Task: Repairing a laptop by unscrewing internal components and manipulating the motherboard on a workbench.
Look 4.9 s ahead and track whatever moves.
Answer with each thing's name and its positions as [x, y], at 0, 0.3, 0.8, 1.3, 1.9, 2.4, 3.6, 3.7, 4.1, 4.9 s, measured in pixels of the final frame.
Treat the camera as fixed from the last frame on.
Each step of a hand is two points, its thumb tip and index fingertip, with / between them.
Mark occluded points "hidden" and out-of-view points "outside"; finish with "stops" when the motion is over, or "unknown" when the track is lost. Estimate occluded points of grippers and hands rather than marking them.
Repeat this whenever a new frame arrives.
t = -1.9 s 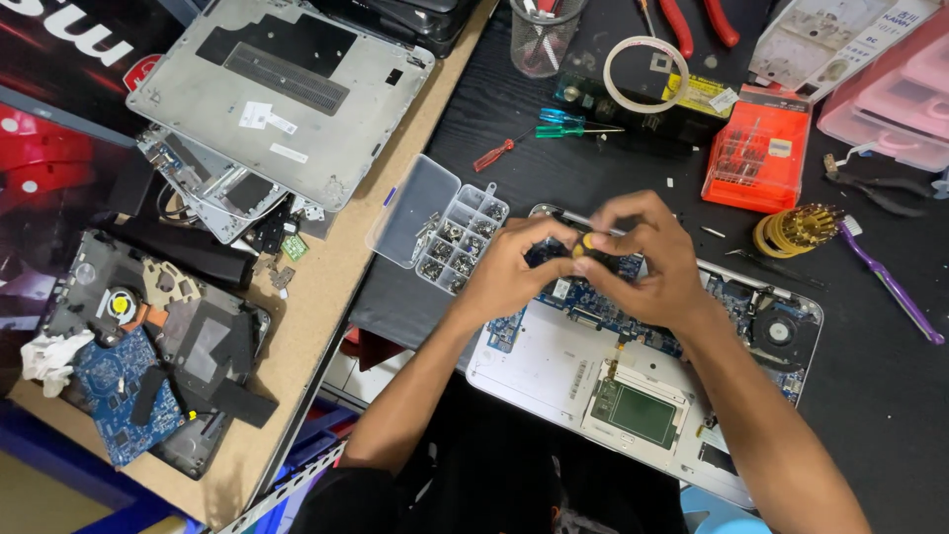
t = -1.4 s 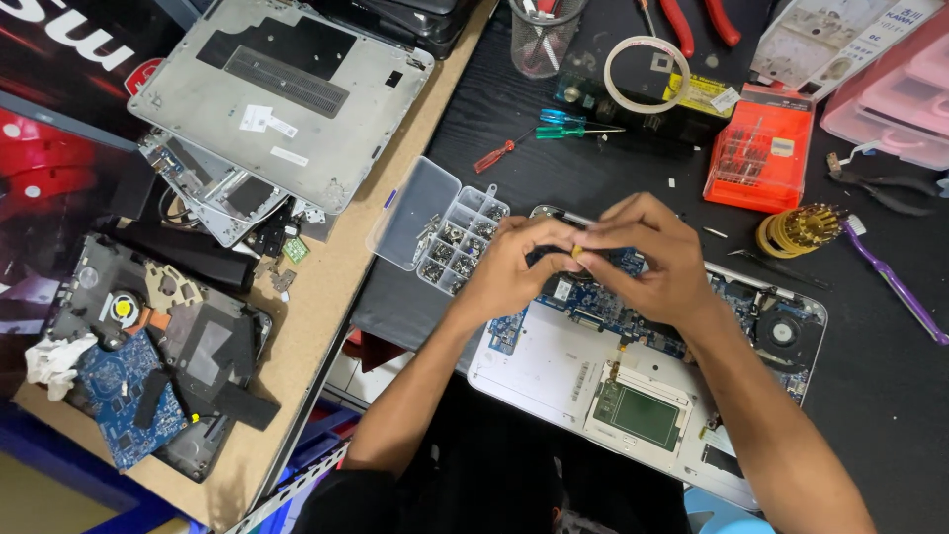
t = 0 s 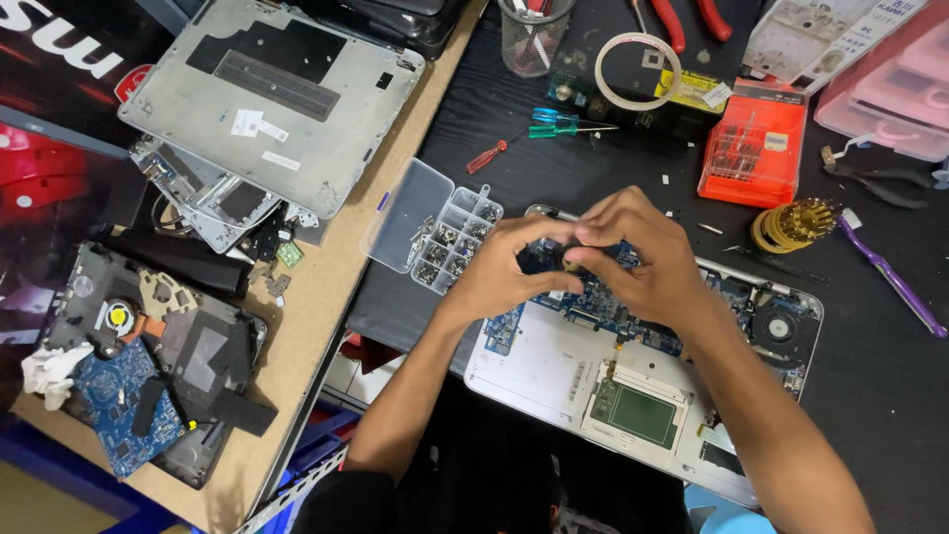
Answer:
yellow and black screwdriver: [572, 252] [567, 249] [570, 248] [570, 253] [572, 247] [570, 253] [572, 244] [573, 247] [581, 248] [684, 199]
left hand: [583, 283]/[587, 243] [577, 265]/[580, 252] [582, 267]/[586, 256] [584, 278]/[591, 250] [537, 251]/[571, 243] [532, 258]/[564, 265] [529, 260]/[562, 266] [528, 260]/[560, 264] [533, 262]/[561, 264] [518, 267]/[564, 265]
right hand: [569, 256]/[578, 239] [567, 255]/[567, 243] [564, 258]/[570, 248] [569, 264]/[568, 243] [570, 263]/[576, 241] [570, 254]/[563, 240] [571, 267]/[573, 246] [571, 263]/[573, 245] [568, 268]/[583, 244] [684, 184]/[735, 177]

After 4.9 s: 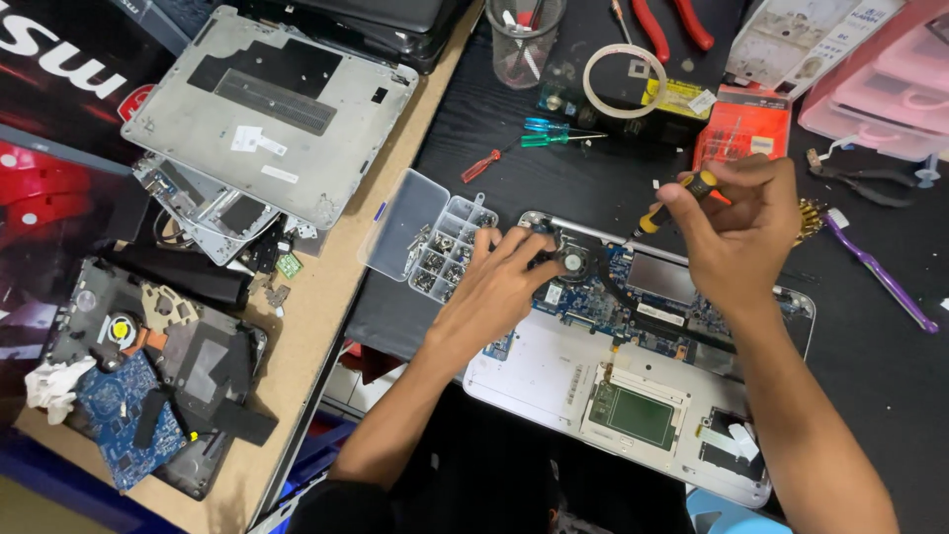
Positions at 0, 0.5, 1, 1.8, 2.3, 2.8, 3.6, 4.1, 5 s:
yellow and black screwdriver: [672, 203] [682, 203] [674, 176] [668, 186] [680, 183] [733, 179] [751, 174] [749, 185] [736, 176]
left hand: [513, 272]/[558, 269] [509, 271]/[555, 274] [561, 233]/[586, 220] [610, 203]/[619, 202] [619, 220]/[621, 211] [649, 199]/[652, 183] [654, 196]/[643, 150] [652, 202]/[639, 145] [616, 187]/[613, 139]
right hand: [671, 188]/[720, 181] [678, 183]/[727, 176] [671, 165]/[717, 157] [663, 183]/[707, 172] [678, 181]/[726, 169] [784, 170]/[807, 175] [803, 174]/[832, 179] [801, 189]/[837, 196] [765, 171]/[813, 168]

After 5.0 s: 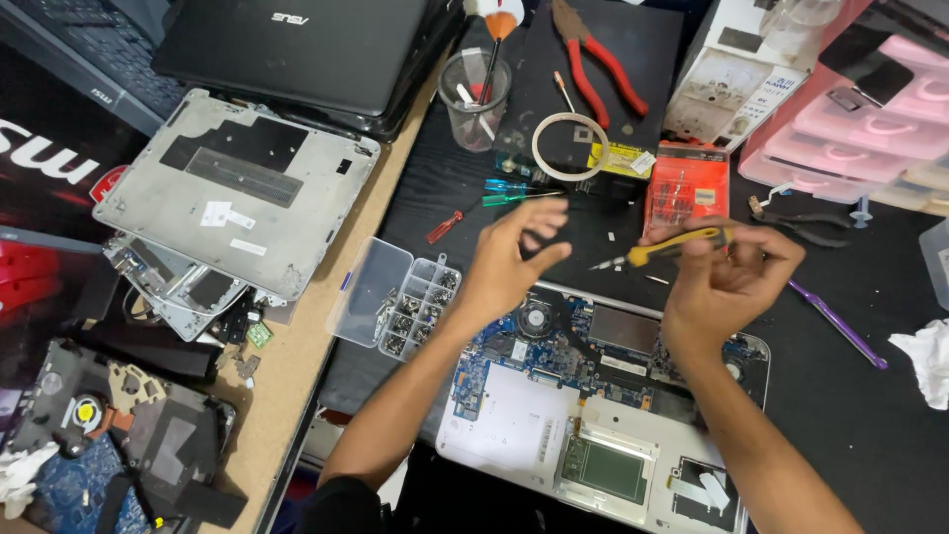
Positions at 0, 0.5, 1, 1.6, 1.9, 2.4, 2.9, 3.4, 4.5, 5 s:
yellow and black screwdriver: [670, 245] [590, 283] [582, 288] [573, 296] [576, 296] [588, 287] [610, 274] stops
left hand: [569, 250]/[562, 207] [551, 313]/[555, 278] [551, 311]/[555, 281] [549, 311]/[553, 283] [550, 311]/[554, 282] [540, 304]/[552, 280] [556, 321]/[555, 300] [560, 311]/[558, 295] [565, 302]/[563, 290] [564, 303]/[565, 291]
right hand: [693, 243]/[738, 236] [576, 291]/[613, 270] [565, 297]/[596, 276] [570, 301]/[583, 290] [575, 298]/[588, 286] [590, 284]/[612, 274] [633, 269]/[662, 261] [637, 269]/[668, 260] stops

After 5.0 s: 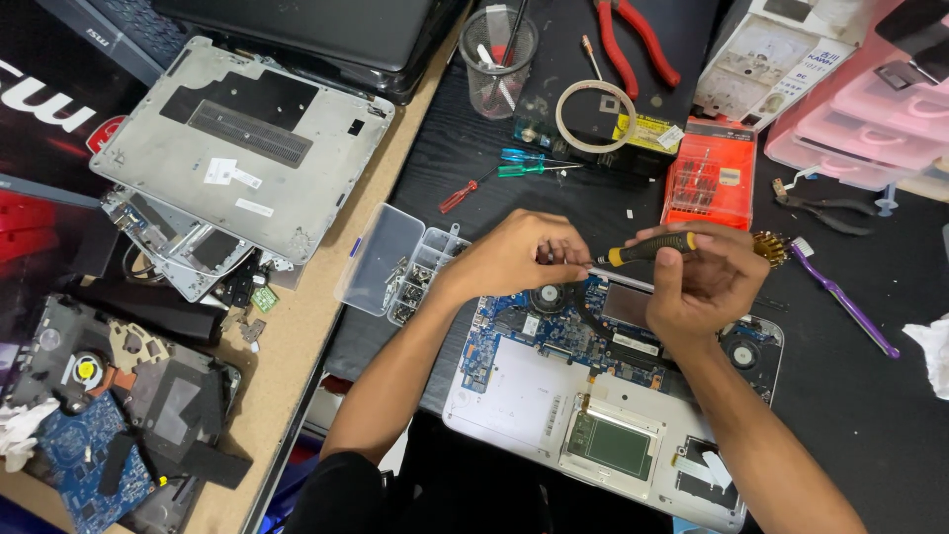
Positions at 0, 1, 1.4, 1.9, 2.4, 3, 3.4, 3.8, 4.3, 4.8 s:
yellow and black screwdriver: [644, 249] [639, 253] [630, 256] [576, 250] [566, 253] [563, 254] [556, 254] [544, 257] stops
left hand: [584, 278]/[585, 265] [582, 275]/[574, 267] [562, 272]/[562, 251] [524, 288]/[519, 272] stops
right hand: [666, 249]/[703, 242] [655, 251]/[689, 245] [644, 259]/[677, 250] [585, 251]/[609, 232] [572, 251]/[594, 233] [566, 254]/[586, 239] [553, 260]/[573, 241] [548, 262]/[551, 245] [542, 263]/[553, 243] [536, 261]/[556, 245]

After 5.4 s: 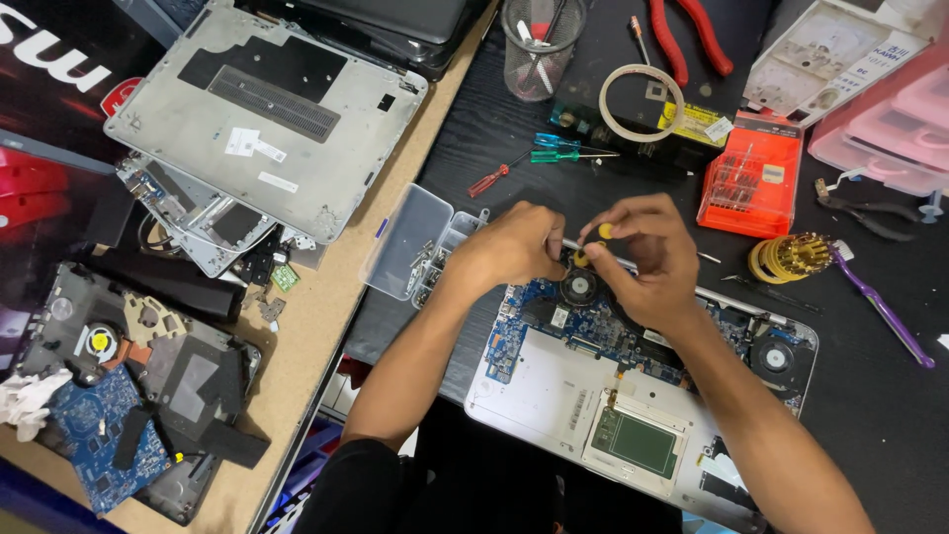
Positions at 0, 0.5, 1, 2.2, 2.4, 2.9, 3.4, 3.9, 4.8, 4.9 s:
yellow and black screwdriver: [592, 245] [593, 239] [602, 239] [671, 198] [665, 198] [668, 203] [681, 203] [685, 204] stops
left hand: [561, 274]/[553, 265] [561, 274]/[552, 264] [560, 274]/[551, 264] [599, 235]/[598, 224] [599, 236]/[599, 226] [615, 242]/[619, 227] [621, 241]/[621, 234] [628, 239]/[623, 237] stops
right hand: [592, 245]/[616, 232] [594, 240]/[621, 228] [603, 237]/[632, 226] [675, 185]/[705, 181] [670, 189]/[700, 183] [677, 191]/[711, 186] [693, 193]/[732, 190] [696, 192]/[738, 192] [706, 196]/[752, 196] [707, 196]/[752, 195]

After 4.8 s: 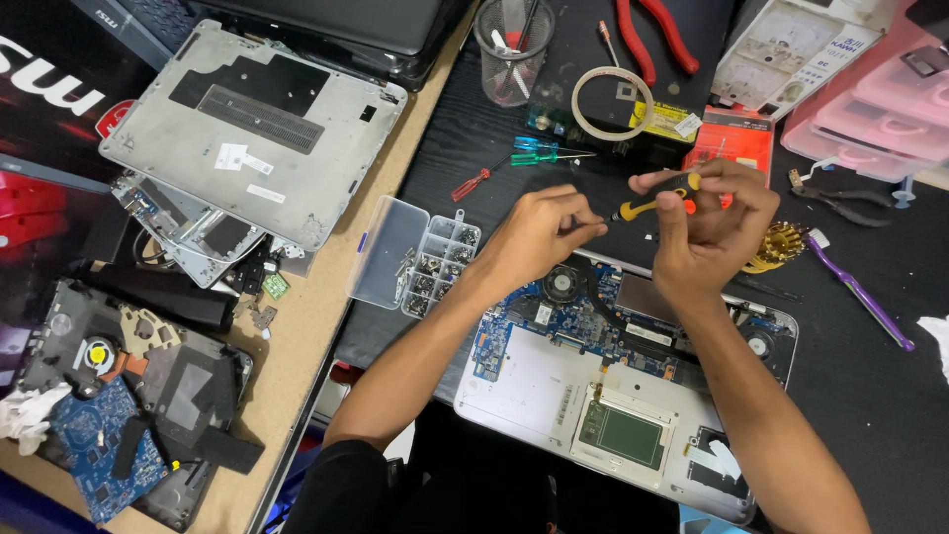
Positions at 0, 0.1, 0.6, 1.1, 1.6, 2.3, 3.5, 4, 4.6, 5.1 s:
yellow and black screwdriver: [655, 197] [655, 197] [655, 199] [656, 198] [655, 200] [659, 200] [618, 250] [614, 252] [612, 255] [607, 261]
left hand: [601, 230]/[595, 230] [602, 230]/[595, 229] [599, 230]/[597, 228] [599, 232]/[595, 231] [600, 229]/[590, 231] [605, 229]/[580, 236] [579, 274]/[577, 253] stops
right hand: [669, 188]/[711, 186] [668, 188]/[711, 185] [666, 190]/[710, 184] [675, 191]/[710, 185] [673, 195]/[711, 190] [678, 195]/[713, 196] [626, 243]/[644, 225] [622, 244]/[641, 229] [617, 249]/[636, 234] [609, 259]/[629, 243]

